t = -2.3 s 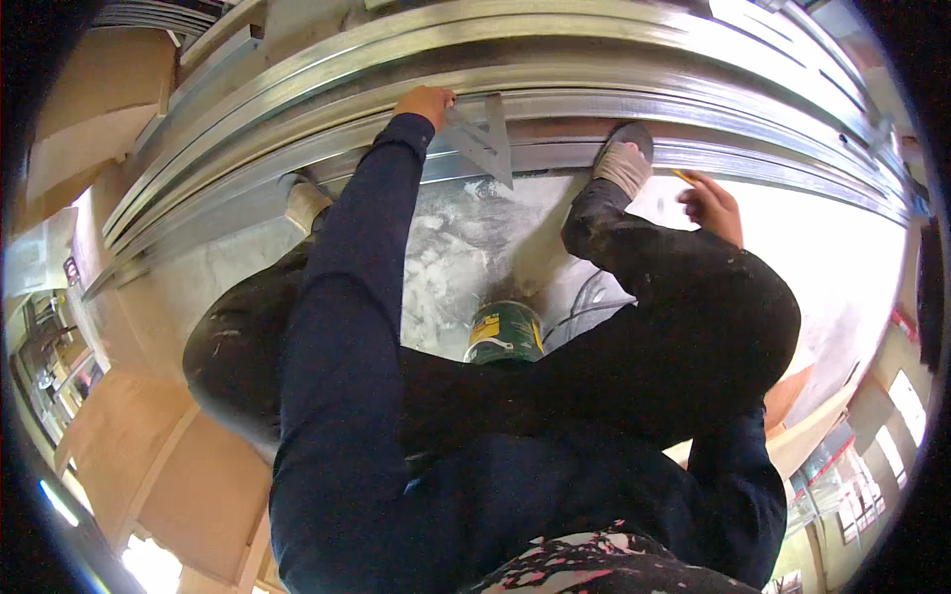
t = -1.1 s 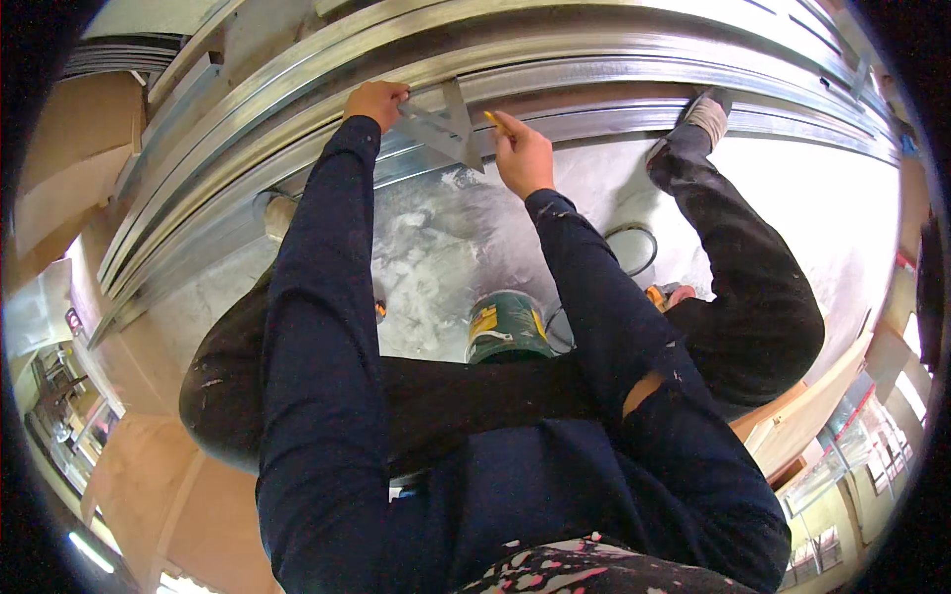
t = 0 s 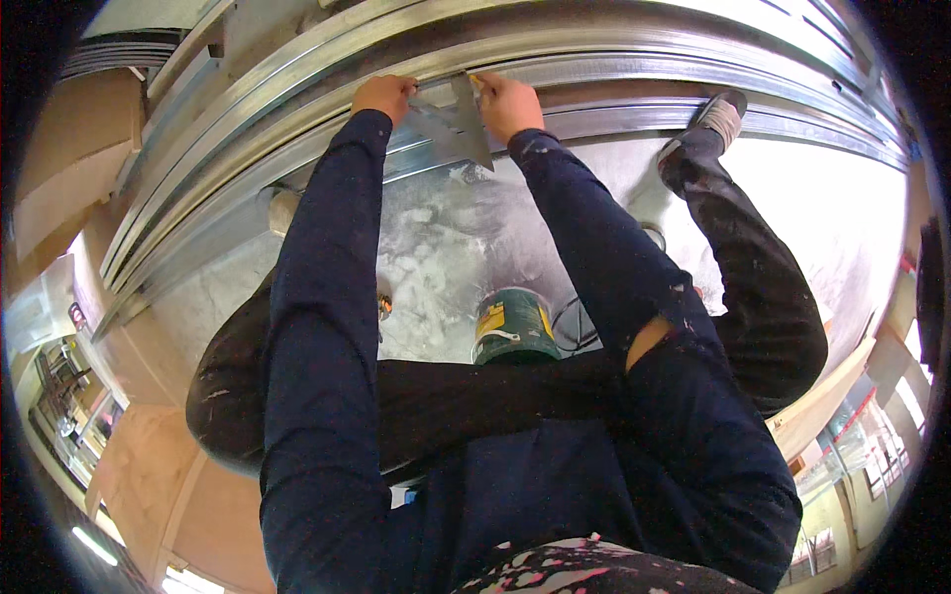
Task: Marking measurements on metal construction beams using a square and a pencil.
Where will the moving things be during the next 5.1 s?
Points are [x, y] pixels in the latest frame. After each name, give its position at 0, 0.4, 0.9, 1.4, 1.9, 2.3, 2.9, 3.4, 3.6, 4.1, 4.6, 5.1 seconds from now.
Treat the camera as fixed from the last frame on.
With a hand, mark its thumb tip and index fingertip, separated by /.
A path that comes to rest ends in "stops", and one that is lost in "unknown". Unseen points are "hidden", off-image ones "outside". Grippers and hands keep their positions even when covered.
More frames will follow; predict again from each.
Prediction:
short yellow pencil: [477, 82] [495, 155] [501, 191] [501, 182] [473, 76] [485, 84] [516, 191] [511, 192] [511, 191] [481, 106] [475, 126] [482, 149]
right hand: [485, 86]/[479, 78] [506, 156]/[499, 152] [508, 192]/[501, 188] [504, 187]/[499, 184] [478, 78]/[474, 72] [488, 91]/[483, 84] [519, 189]/[514, 184] [515, 192]/[511, 190] [516, 193]/[512, 189] [487, 113]/[483, 104] [481, 125]/[478, 117] [488, 149]/[483, 144]

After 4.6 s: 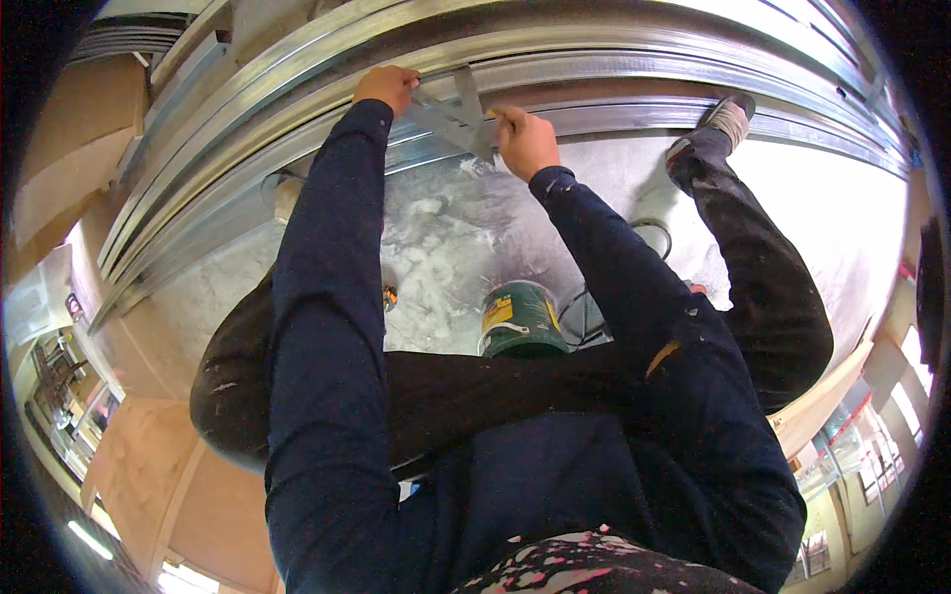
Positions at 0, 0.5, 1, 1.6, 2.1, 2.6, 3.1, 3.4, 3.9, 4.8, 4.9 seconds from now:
short yellow pencil: [493, 116] [498, 139] [525, 178] [504, 137] [481, 96] [481, 86] [532, 180] [527, 178] [523, 168] [476, 71] [476, 64]
right hand: [500, 115]/[496, 107] [504, 139]/[500, 135] [526, 180]/[522, 176] [511, 143]/[505, 137] [485, 101]/[483, 101] [488, 97]/[485, 91] [533, 182]/[528, 179] [532, 181]/[527, 177] [526, 172]/[521, 166] [485, 79]/[477, 70] [483, 73]/[477, 62]

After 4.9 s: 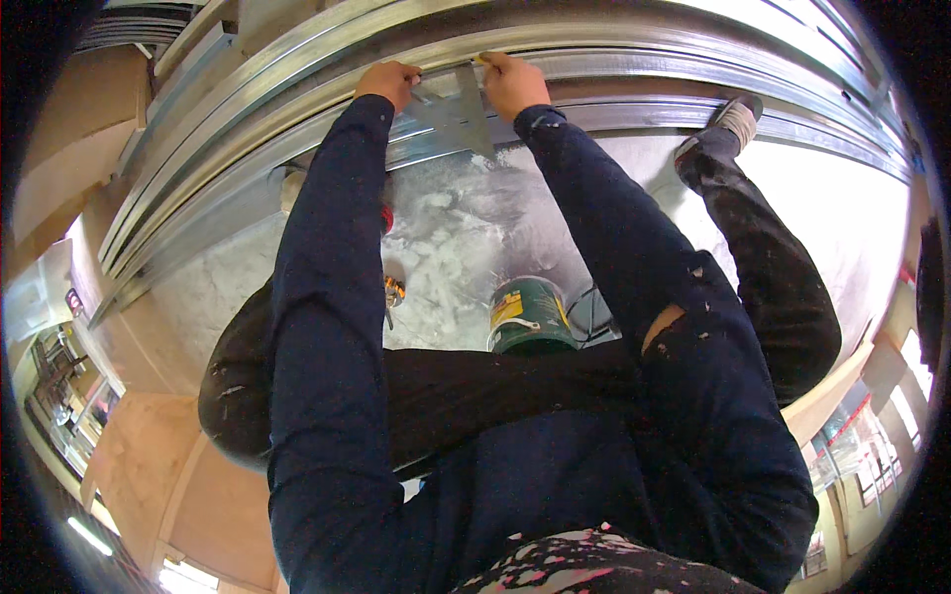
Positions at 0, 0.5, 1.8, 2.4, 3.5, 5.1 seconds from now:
short yellow pencil: [481, 62] [511, 178] [482, 67] [475, 66] [530, 182] [475, 106]
right hand: [488, 71]/[482, 60] [521, 184]/[511, 179] [484, 70]/[478, 63] [485, 71]/[480, 63] [538, 185]/[536, 183] [480, 101]/[476, 99]

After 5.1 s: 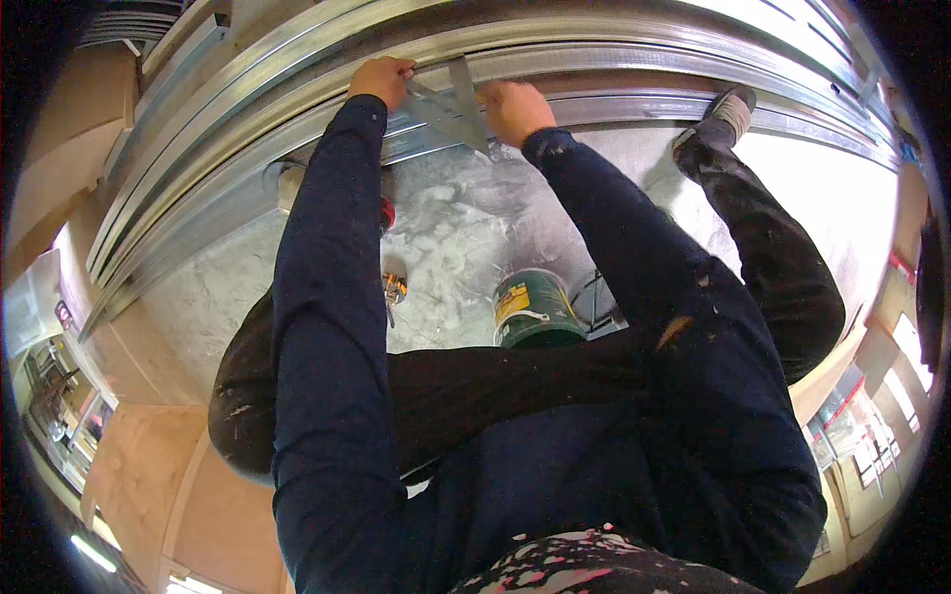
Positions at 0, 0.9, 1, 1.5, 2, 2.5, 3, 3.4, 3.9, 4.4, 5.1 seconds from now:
metal triangular speed square: [453, 104] [442, 102] [439, 102] [446, 102] [450, 103] [451, 103] [436, 104] [441, 102] [443, 104] [450, 102] [434, 108]
short yellow pencil: [484, 95] [530, 181] [528, 174] [520, 158] [473, 62] [472, 59] [518, 187] [526, 187] [489, 112] [472, 62] [494, 156]
left hand: [412, 70]/[415, 63] [402, 70]/[404, 62] [401, 70]/[404, 62] [407, 69]/[410, 61] [406, 73]/[409, 65] [407, 69]/[412, 62] [395, 72]/[396, 64] [401, 71]/[402, 63] [401, 71]/[403, 63] [397, 74]/[408, 65] [393, 75]/[395, 67]
right hand: [491, 90]/[486, 87] [534, 182]/[529, 180] [534, 178]/[527, 175] [526, 162]/[517, 155] [477, 71]/[471, 65] [478, 66]/[475, 59] [526, 188]/[518, 184] [533, 188]/[528, 186] [494, 119]/[489, 111] [473, 74]/[470, 63] [502, 159]/[493, 150]

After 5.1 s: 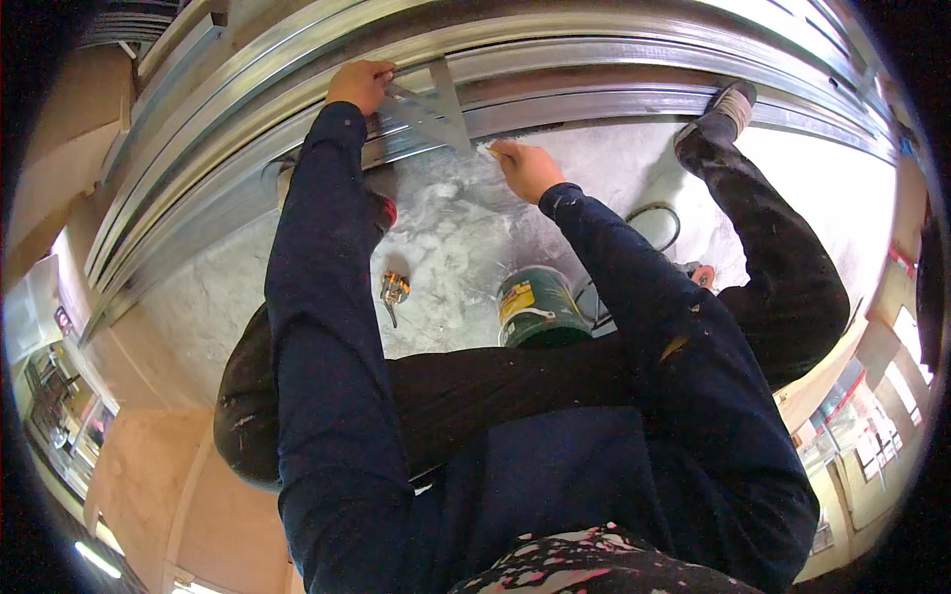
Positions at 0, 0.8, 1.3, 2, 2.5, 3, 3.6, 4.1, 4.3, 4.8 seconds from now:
short yellow pencil: [495, 153] [487, 113] [467, 86] [490, 128] [488, 115] [470, 87] [462, 87] [463, 77] [488, 151] [515, 158]
left hand: [392, 73]/[394, 65] [395, 71]/[399, 64] [392, 74]/[397, 65] [391, 73]/[394, 65] [389, 74]/[392, 66] [388, 73]/[391, 67] [388, 75]/[391, 66] [386, 77]/[392, 69] [389, 73]/[394, 65] [273, 22]/[281, 5]
right hand: [503, 155]/[494, 147] [491, 120]/[487, 111] [471, 91]/[468, 82] [504, 127]/[489, 128] [496, 120]/[487, 111] [476, 95]/[470, 83] [469, 93]/[466, 84] [464, 84]/[455, 75] [489, 158]/[483, 149] [514, 163]/[509, 160]

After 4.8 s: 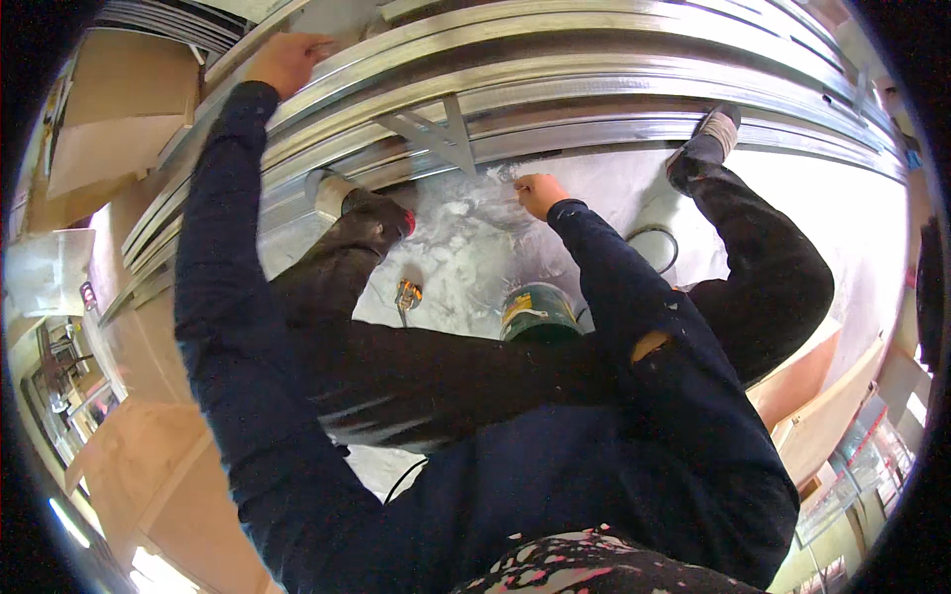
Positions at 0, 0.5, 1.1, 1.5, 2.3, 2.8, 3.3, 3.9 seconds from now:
short yellow pencil: [519, 186] [518, 205] [510, 170] [493, 145] [482, 118] [475, 121] [476, 120] [493, 167]
left hand: [324, 55]/[331, 43] [360, 117]/[361, 104] [412, 118]/[412, 112] [402, 122]/[407, 115] [403, 120]/[408, 114] [399, 123]/[408, 113] [399, 125]/[407, 117] [396, 124]/[402, 118]
right hand: [517, 190]/[514, 188] [519, 213]/[521, 210] [493, 175]/[491, 176] [482, 144]/[481, 142] [474, 119]/[475, 113] [468, 117]/[469, 113] [466, 118]/[468, 115] [485, 168]/[483, 161]

